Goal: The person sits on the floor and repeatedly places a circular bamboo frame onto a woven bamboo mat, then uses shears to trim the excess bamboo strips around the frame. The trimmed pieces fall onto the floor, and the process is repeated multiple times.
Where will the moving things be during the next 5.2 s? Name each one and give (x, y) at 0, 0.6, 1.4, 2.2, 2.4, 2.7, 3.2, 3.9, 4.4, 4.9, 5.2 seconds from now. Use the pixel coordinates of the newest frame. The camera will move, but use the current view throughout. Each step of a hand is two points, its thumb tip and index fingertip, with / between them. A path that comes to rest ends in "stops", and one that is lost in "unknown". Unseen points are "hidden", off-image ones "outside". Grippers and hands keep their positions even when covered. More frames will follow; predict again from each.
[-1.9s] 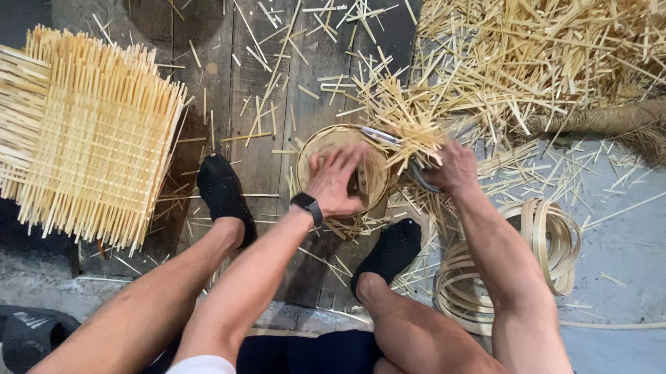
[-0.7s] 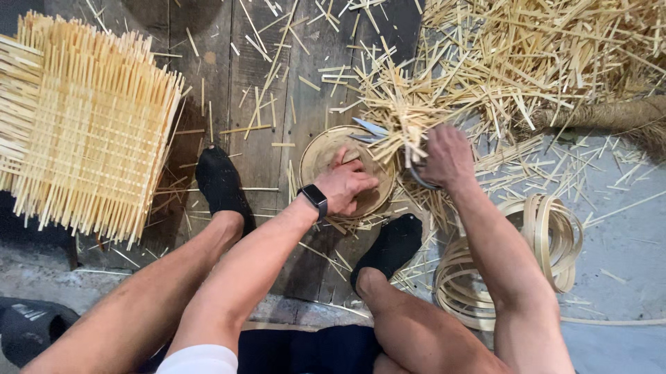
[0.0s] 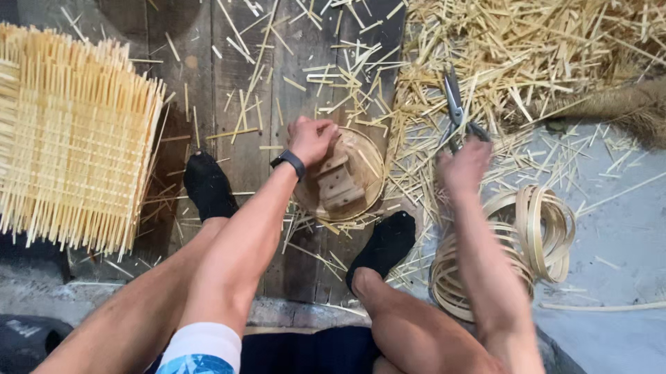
large metal shears: (458, 118) (450, 140) stops
round wooden mold with handle: (339, 177) (340, 180) (348, 165) (370, 169) (362, 170) (396, 179) (400, 175) (362, 126) (373, 129) hidden hidden
round woven bamboo tray: (340, 175) (343, 178) (322, 181) (257, 213) (225, 210) (276, 197) outside outside outside hidden hidden
woven bamboo mat: (71, 143) (71, 143) (71, 143) (71, 143) (71, 143) (71, 143) (71, 143) (156, 112) (65, 143) (329, 156) (325, 153)
left hand: (336, 131)/(331, 124) (321, 126)/(318, 120) (318, 188)/(323, 186) (355, 177)/(348, 149) (321, 155)/(324, 141) (279, 165)/(280, 170) (355, 142)/(352, 139) (222, 132)/(183, 114) (139, 142)/(121, 117) (331, 224)/(344, 201) (317, 180)/(287, 150)
right hand: (435, 159)/(461, 142) (378, 177)/(381, 176) (380, 193)/(377, 195) (357, 188)/(379, 164) (365, 197)/(382, 163) (418, 205)/(419, 163) (426, 195)/(418, 164) (335, 167)/(332, 167) (407, 142)/(396, 150) (392, 173)/(391, 161) (384, 173)/(382, 162)

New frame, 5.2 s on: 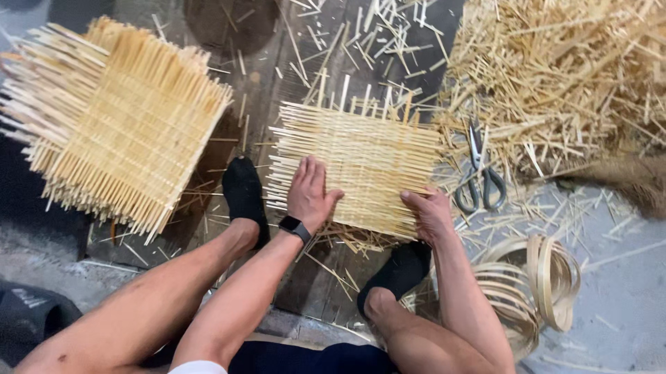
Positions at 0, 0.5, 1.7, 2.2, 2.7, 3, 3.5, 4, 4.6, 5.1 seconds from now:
woven bamboo mat: (356, 168) (353, 166) (360, 155) (359, 163) stops
bamboo hoop: hidden (556, 282) (567, 277) (651, 282) (456, 306) (427, 310) (433, 226) (387, 200) (360, 170) (361, 170)
left hand: (341, 193)/(320, 161) (342, 217)/(362, 181) (349, 210)/(369, 180) (435, 205)/(446, 166) (456, 176)/(451, 213) (423, 149)/(405, 209) (360, 118)/(370, 141) (340, 113)/(343, 133) (315, 155)/(315, 142) (315, 151)/(315, 145)
right hand: (404, 196)/(403, 186) (402, 198)/(403, 189) (550, 289)/(554, 286) (618, 304)/(625, 298) (464, 233)/(476, 213) (419, 211)/(428, 203) (541, 176)/(504, 185) (464, 176)/(441, 178) (407, 176)/(413, 168) (409, 174)/(414, 168)

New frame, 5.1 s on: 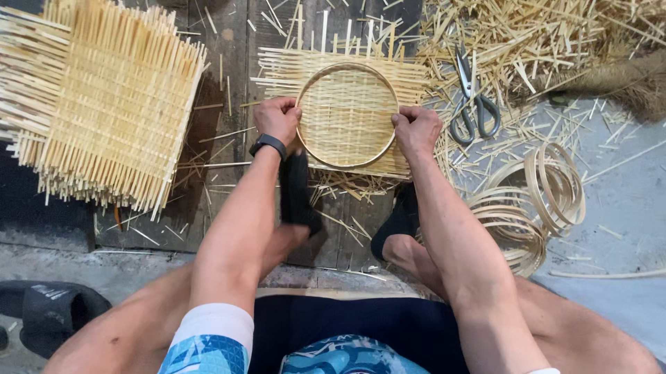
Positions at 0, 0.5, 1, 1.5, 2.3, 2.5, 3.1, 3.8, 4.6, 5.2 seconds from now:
large metal shears: (470, 96) (470, 96) (470, 96) (470, 96) (470, 96) (470, 96) (470, 96) (470, 96) (456, 128) (472, 139)
woven bamboo mat: (343, 112) (343, 112) (343, 115) (352, 108) (354, 120) (355, 124) (348, 121) (353, 124) (368, 120) (373, 127)
bamboo hoop: (348, 115) (348, 116) (351, 121) (356, 114) (354, 121) (355, 124) (348, 122) (353, 124) (367, 123) (372, 129)
left hand: (297, 110)/(296, 103) (301, 111)/(297, 104) (334, 82)/(331, 67) (352, 67)/(350, 64) (348, 68)/(341, 78) (348, 67)/(341, 76) (308, 82)/(304, 92) (354, 89)/(354, 70) (375, 155)/(370, 89) (379, 162)/(375, 102)
right hand: (396, 116)/(400, 109) (399, 117)/(403, 112) (342, 155)/(354, 114) (334, 140)/(336, 117) (378, 71)/(381, 84) (382, 74)/(380, 97) (318, 65)/(335, 71) (509, 118)/(514, 116) (445, 158)/(454, 147) (434, 146)/(430, 152)

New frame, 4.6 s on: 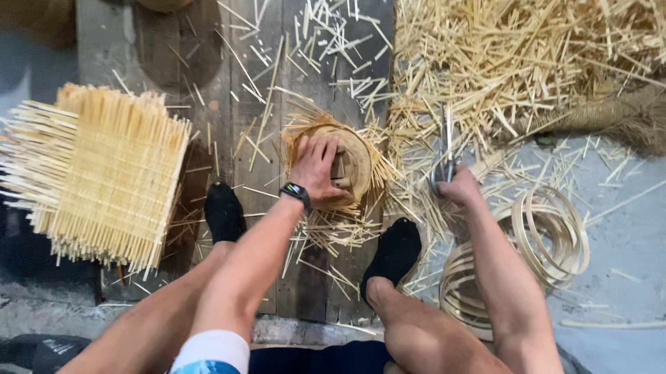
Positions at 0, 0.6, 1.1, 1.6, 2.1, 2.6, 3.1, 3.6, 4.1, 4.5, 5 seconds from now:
large metal shears: (445, 158) (436, 179) (403, 181) (398, 168) (404, 170) (401, 167) (390, 160) (396, 165) (400, 168) (395, 166) (391, 165)
round wooden mold with handle: (337, 166) (342, 171) (345, 177) (344, 181) (339, 182) (341, 183) (344, 187) (340, 182) (339, 186) (329, 183) (338, 187)
woven bamboo mat: (335, 164) (342, 170) (344, 175) (344, 180) (337, 182) (338, 183) (342, 185) (338, 182) (338, 186) (329, 183) (338, 187)
bamboo hoop: (335, 166) (342, 172) (344, 177) (344, 181) (337, 182) (339, 183) (343, 186) (339, 182) (338, 186) (329, 183) (338, 187)
left hand: (348, 196)/(334, 135) (353, 202)/(339, 147) (348, 197)/(342, 149) (344, 205)/(350, 156) (351, 197)/(327, 153) (350, 206)/(328, 152) (341, 216)/(350, 160) (354, 204)/(332, 154) (337, 218)/(349, 164) (357, 200)/(331, 164) (351, 213)/(350, 175)
right hand: (437, 189)/(448, 177) (400, 187)/(398, 193) (399, 195)/(421, 186) (408, 176)/(426, 170) (409, 174)/(427, 174) (408, 168)/(427, 162) (407, 170)/(422, 158) (412, 168)/(424, 165) (410, 174)/(425, 164) (406, 174)/(421, 163) (404, 173)/(421, 160)

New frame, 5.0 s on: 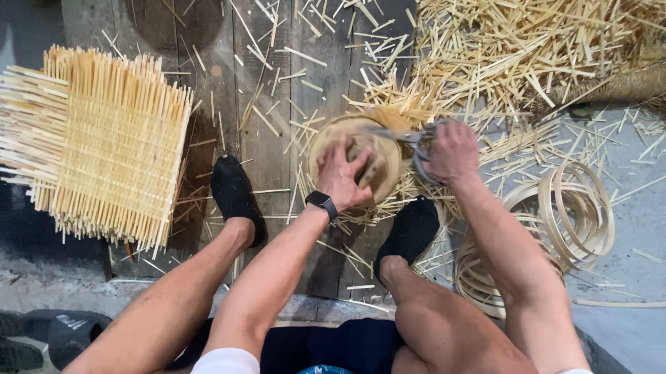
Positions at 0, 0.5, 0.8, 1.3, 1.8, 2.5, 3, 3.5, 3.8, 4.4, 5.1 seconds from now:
large metal shears: (412, 140) (403, 140) (403, 139) (488, 134) stops
round wooden mold with handle: (354, 162) (353, 165) (353, 164) (355, 168) (371, 178) (366, 175) (364, 159) (382, 153) (377, 151) (423, 166) (358, 147)
woven bamboo mat: (354, 162) (353, 165) (353, 164) (355, 166) (371, 178) (366, 174) (363, 159) (373, 145) (363, 140) (330, 147) hidden
bamboo hoop: (354, 162) (353, 165) (353, 164) (355, 166) (371, 178) (366, 174) (363, 159) (373, 145) (363, 140) (330, 147) hidden
left hand: (368, 190)/(368, 150) (355, 200)/(374, 160) (358, 198)/(373, 144) (356, 136)/(339, 111) (373, 133)/(370, 129) (327, 155)/(322, 152) (336, 184)/(342, 187) (351, 165)/(348, 151) (338, 142)/(343, 132) (297, 161)/(300, 164) (303, 131)/(294, 123)
right hand: (425, 149)/(444, 135) (430, 150)/(439, 140) (424, 156)/(440, 140) (463, 157)/(509, 145) (403, 163)/(408, 165) (406, 177)/(406, 179) (399, 181)/(394, 184) (373, 187)/(413, 148) (373, 184)/(404, 149) (445, 193)/(449, 157) (393, 160)/(383, 168)

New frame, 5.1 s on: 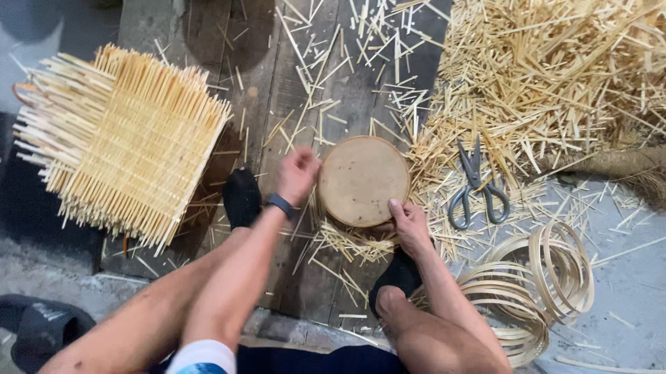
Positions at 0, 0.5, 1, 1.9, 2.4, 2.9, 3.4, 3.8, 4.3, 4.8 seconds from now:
woven bamboo mat: (144, 148) (149, 137) (150, 151) (369, 174) (369, 177) (368, 178) (372, 177) (371, 172) (379, 180) (379, 180)
woven bamboo mat: hidden hidden hidden (257, 127) (207, 147) stops
bamboo hoop: hidden hidden hidden (570, 273) (570, 273) (570, 273) (570, 273) (579, 264) (594, 266) (461, 183)
left hand: (312, 160)/(304, 151) (210, 171)/(181, 156) (166, 142)/(170, 136) (318, 190)/(298, 156) (333, 194)/(317, 167) (341, 199)/(325, 173) (352, 214)/(374, 195) (354, 226)/(380, 195) (425, 144)/(423, 136) (412, 206)/(413, 212)
right hand: (395, 199)/(384, 204) (401, 202)/(389, 205) (414, 203)/(399, 208) (408, 202)/(410, 190) (409, 204)/(413, 188) (409, 199)/(410, 185) (420, 204)/(421, 189) (568, 257)/(578, 259) (575, 281)/(567, 268) (538, 188)/(497, 169)

